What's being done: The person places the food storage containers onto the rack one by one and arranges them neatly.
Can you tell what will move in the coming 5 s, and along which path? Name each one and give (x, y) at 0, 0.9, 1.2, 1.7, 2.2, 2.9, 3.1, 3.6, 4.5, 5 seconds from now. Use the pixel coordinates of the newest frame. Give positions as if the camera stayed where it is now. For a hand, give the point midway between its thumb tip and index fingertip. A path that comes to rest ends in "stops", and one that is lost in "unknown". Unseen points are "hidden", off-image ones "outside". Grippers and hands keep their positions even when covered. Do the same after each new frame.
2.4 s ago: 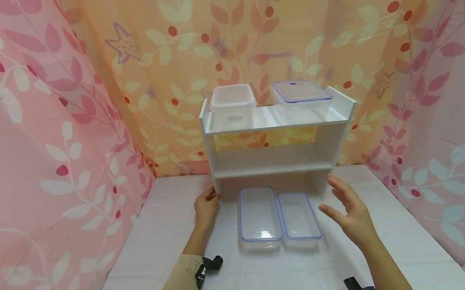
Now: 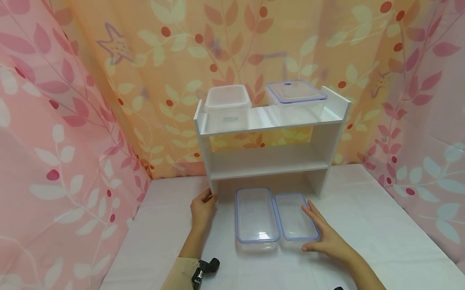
small clear container with blue-rimmed lid: (296, 219) (296, 219) (296, 219) (299, 217) (302, 211) (299, 204) (296, 202) (291, 200) (273, 183) (261, 175)
right hand: (304, 230) (303, 232) (303, 232) (305, 228) (310, 224) (309, 216) (307, 215) (302, 212) (284, 192) (271, 183)

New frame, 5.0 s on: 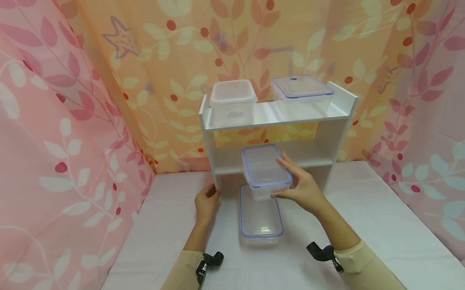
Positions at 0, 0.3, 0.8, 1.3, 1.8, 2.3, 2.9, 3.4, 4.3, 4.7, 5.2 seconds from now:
small clear container with blue-rimmed lid: (267, 171) (261, 168) (256, 162) (249, 158) (244, 154) (241, 152) (238, 151) stops
right hand: (275, 178) (269, 174) (263, 167) (255, 160) (249, 157) (245, 154) (242, 155) (242, 154) (251, 160) (257, 167) (264, 180)

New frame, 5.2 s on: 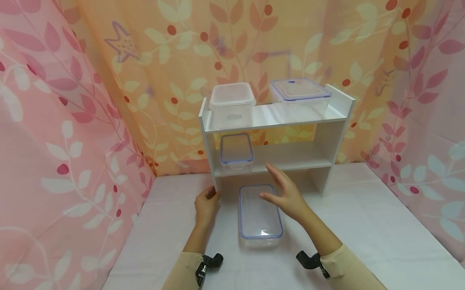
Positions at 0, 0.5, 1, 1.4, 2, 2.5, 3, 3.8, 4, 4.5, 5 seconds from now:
right hand: (263, 182) (268, 195) (271, 206) (270, 215) (271, 222) (269, 227) stops

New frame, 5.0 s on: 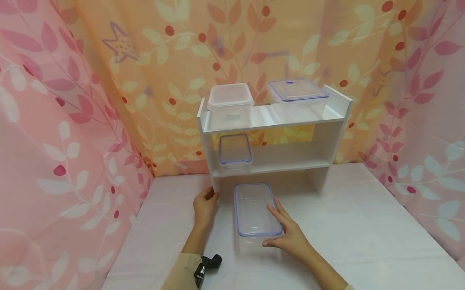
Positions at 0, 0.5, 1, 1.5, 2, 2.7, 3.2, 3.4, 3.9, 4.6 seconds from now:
large clear container with blue-rimmed lid: (258, 214) (264, 216) (270, 216) (276, 218) (285, 212) (302, 196) (307, 184) (310, 178) (311, 168) (306, 157)
right hand: (266, 227) (274, 228) (283, 229) (291, 231) (304, 228) (323, 211) (331, 197) (333, 191) (333, 178) (325, 164)

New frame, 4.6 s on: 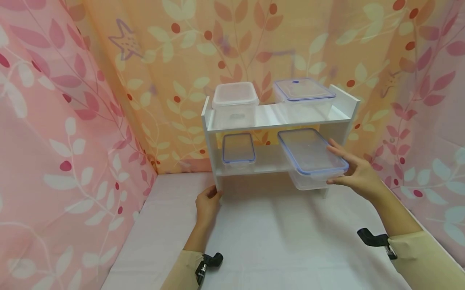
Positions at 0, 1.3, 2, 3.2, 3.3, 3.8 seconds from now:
large clear container with blue-rimmed lid: (311, 158) (305, 149) stops
right hand: (330, 165) (319, 152) stops

